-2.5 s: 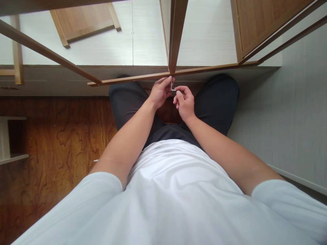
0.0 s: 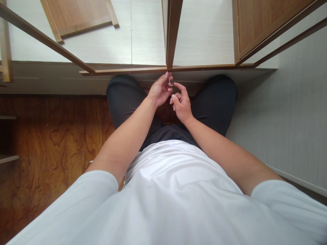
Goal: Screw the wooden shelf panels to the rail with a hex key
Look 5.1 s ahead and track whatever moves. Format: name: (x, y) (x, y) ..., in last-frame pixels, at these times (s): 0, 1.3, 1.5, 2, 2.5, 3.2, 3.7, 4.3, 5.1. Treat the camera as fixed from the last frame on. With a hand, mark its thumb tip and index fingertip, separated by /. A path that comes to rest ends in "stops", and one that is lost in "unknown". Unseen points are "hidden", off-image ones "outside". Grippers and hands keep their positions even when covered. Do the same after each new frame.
right hand: (171, 93)/(174, 85) (175, 78)/(174, 86) (172, 80)/(174, 88) (173, 79)/(174, 88) (171, 80)/(173, 88) (173, 77)/(173, 87) (172, 77)/(172, 87) (172, 78)/(172, 87) (169, 79)/(169, 85)

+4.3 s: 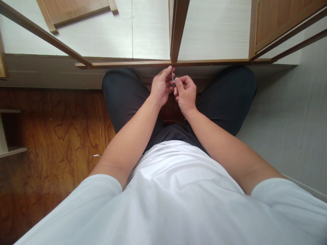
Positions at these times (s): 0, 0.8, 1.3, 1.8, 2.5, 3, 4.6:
left hand: (170, 64)/(172, 70) (169, 64)/(172, 69) (170, 63)/(173, 69) (168, 63)/(173, 68) (166, 62)/(171, 67) (165, 59)/(171, 66) (167, 62)/(171, 69)
right hand: (177, 76)/(177, 85) (174, 77)/(174, 83) (175, 78)/(173, 82) (172, 79)/(173, 85) (172, 76)/(173, 82) (171, 76)/(170, 81) (171, 73)/(170, 82)

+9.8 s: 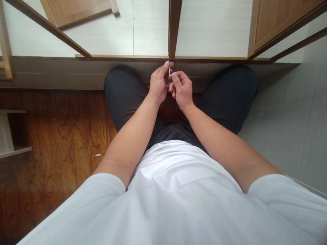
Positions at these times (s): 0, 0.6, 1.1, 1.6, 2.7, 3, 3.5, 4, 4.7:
left hand: (167, 59)/(171, 66) (167, 59)/(171, 66) (168, 59)/(169, 68) (165, 62)/(168, 69) (164, 63)/(167, 67) (164, 63)/(167, 67) (164, 64)/(169, 71) stops
right hand: (175, 73)/(171, 80) (176, 70)/(173, 78) (174, 72)/(172, 80) (171, 74)/(170, 81) (167, 76)/(167, 81) (164, 76)/(164, 82) (165, 75)/(164, 81) stops

